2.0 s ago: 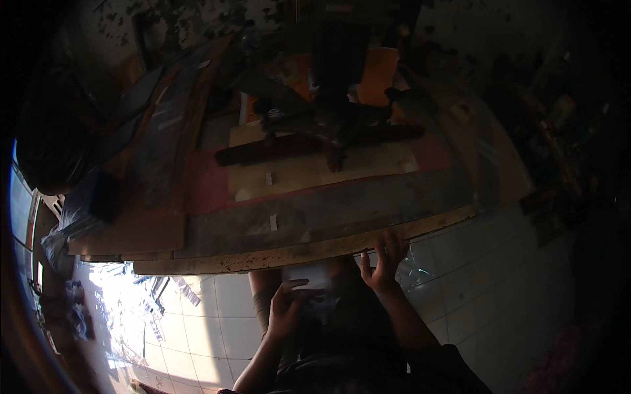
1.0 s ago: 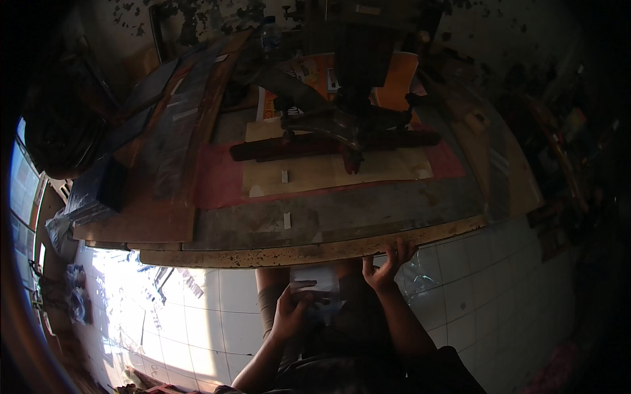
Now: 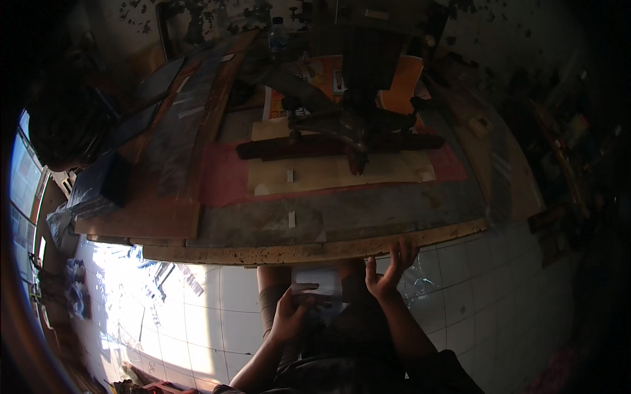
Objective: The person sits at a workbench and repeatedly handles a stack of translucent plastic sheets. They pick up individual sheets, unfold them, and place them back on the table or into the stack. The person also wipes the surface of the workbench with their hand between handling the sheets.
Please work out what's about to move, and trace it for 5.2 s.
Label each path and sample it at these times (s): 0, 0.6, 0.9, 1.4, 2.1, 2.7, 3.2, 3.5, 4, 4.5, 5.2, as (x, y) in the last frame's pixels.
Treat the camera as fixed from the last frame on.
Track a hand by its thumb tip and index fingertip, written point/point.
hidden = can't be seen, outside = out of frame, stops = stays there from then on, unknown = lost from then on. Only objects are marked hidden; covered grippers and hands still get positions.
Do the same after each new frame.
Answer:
stack of long translucent plastic sheets: (323, 288) (330, 305) (337, 310) (341, 298) (353, 286) (353, 288) (354, 289) (354, 290) (351, 289) (345, 295) (374, 320)
left hand: (312, 300)/(312, 286) (316, 318)/(319, 301) (319, 325)/(321, 306) (328, 306)/(332, 294) (339, 282)/(343, 269) (339, 280)/(343, 269) (342, 286)/(345, 275) (341, 286)/(345, 276) (340, 285)/(343, 275) (329, 266)/(333, 259) (309, 364)/(322, 358)
right hand: (371, 259)/(390, 245) (368, 267)/(362, 257) (347, 226)/(341, 204) (365, 212)/(371, 176) (439, 176)/(449, 142) (521, 136)/(443, 122) (523, 104)/(427, 107) (533, 90)/(423, 93) (528, 89)/(416, 90) (350, 320)/(349, 320) (442, 272)/(434, 264)

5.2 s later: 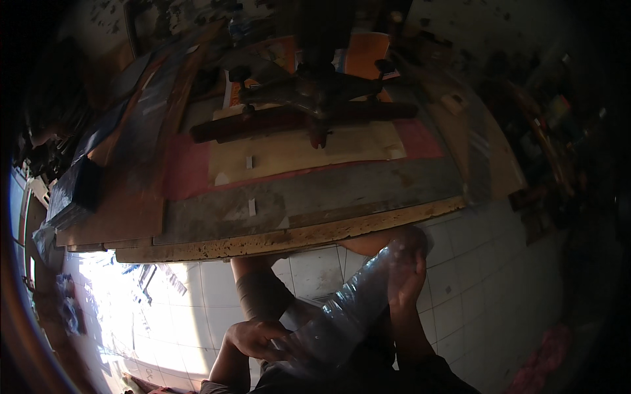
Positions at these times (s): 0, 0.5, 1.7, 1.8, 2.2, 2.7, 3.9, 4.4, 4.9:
stack of long translucent plastic sheets: (350, 307) (379, 249) (382, 240) stops
left hand: (287, 358)/(299, 351) (319, 314)/(329, 303) stops
right hand: (419, 254)/(411, 245) (427, 181)/(458, 158) (416, 158)/(421, 146) (416, 158)/(420, 146) (416, 158)/(421, 146) (417, 158)/(422, 143) (447, 154)/(436, 154) (431, 168)/(432, 156) (430, 167)/(432, 157)

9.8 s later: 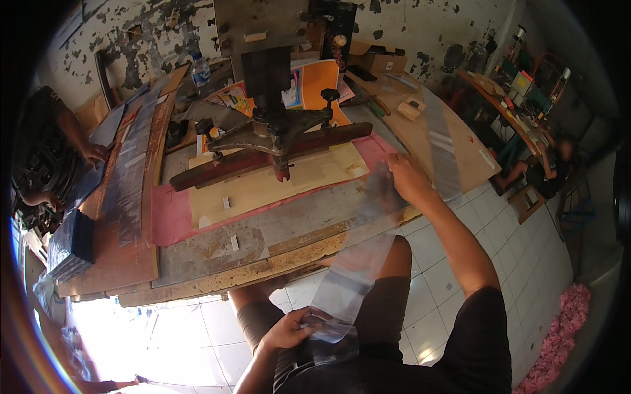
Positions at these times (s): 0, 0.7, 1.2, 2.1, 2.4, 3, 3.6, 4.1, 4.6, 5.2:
stack of long translucent plastic sheets: (363, 251) (361, 254) (362, 253) (358, 263) (355, 264) (318, 317) (308, 301) (308, 304) (313, 304) (308, 308)
left hand: (320, 327)/(327, 318) (320, 327)/(327, 317) (321, 327)/(329, 317) (323, 332)/(329, 321) (321, 336)/(326, 326) (302, 320)/(305, 310) (281, 289)/(281, 278) (293, 313)/(298, 301) (297, 323)/(301, 310) (296, 324)/(297, 311)
right hand: (397, 171)/(393, 167) (394, 176)/(397, 171) (394, 174)/(396, 172) (372, 257)/(372, 254) (374, 273)/(373, 266) (321, 289)/(322, 284) (395, 390)/(382, 390) (257, 202)/(251, 187) (262, 246)/(256, 213) (256, 218)/(255, 190)

